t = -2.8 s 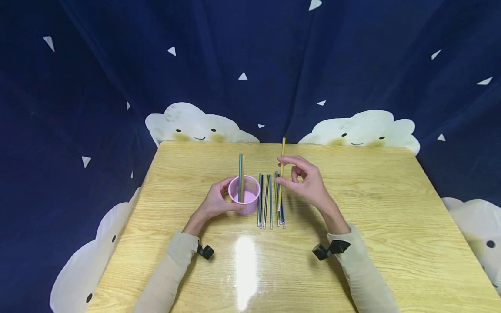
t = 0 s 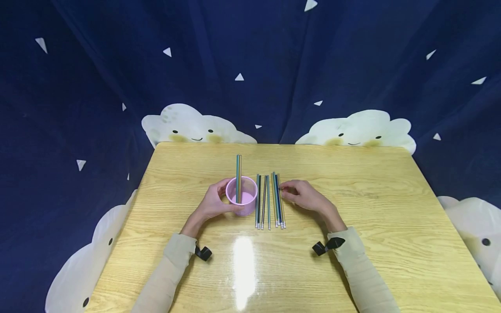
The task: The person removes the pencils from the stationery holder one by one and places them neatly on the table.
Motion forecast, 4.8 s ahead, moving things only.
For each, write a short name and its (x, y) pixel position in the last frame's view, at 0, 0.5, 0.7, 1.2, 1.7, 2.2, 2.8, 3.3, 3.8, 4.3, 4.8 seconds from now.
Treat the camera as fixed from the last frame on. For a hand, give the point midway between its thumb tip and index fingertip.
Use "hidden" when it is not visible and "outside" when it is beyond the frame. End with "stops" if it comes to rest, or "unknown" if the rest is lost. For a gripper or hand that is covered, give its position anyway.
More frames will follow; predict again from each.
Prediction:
yellow pencil: (240, 181) (240, 181) (240, 181) (240, 181) (240, 181) (240, 181) (241, 181) (241, 181) (242, 181) (247, 178) (254, 173)
right hand: (282, 191) (277, 185) (272, 186) (263, 189) (253, 186) (243, 183) (241, 180) (243, 180) (244, 182) (248, 179) (255, 173)

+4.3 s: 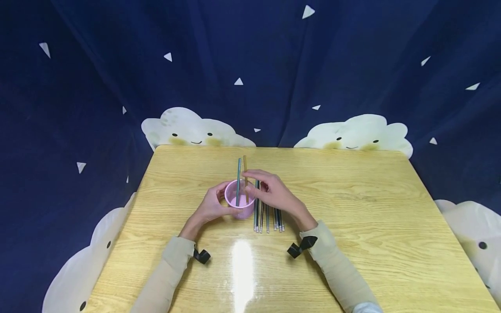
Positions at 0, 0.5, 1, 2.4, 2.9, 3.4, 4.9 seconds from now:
yellow pencil: (246, 181) (252, 176) (270, 169) (286, 201) (284, 204) stops
right hand: (247, 182) (254, 176) (272, 168) (285, 192) (283, 194) (283, 195) (264, 186)

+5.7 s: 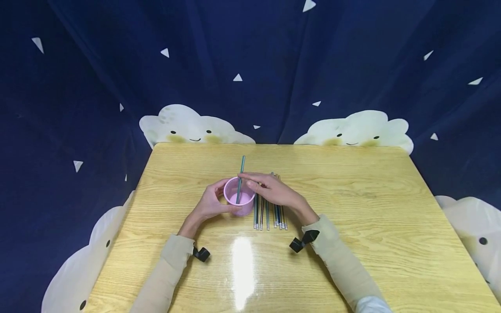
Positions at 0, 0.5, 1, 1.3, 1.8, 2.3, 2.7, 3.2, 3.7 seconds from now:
green striped pencil: (240, 181) (242, 181) (246, 180) (255, 174) (273, 167) (290, 179) (293, 193) (286, 201) (286, 202)
right hand: (245, 179) (249, 179) (252, 178) (259, 171) (275, 164) (289, 173) (291, 185) (287, 190) (287, 183)

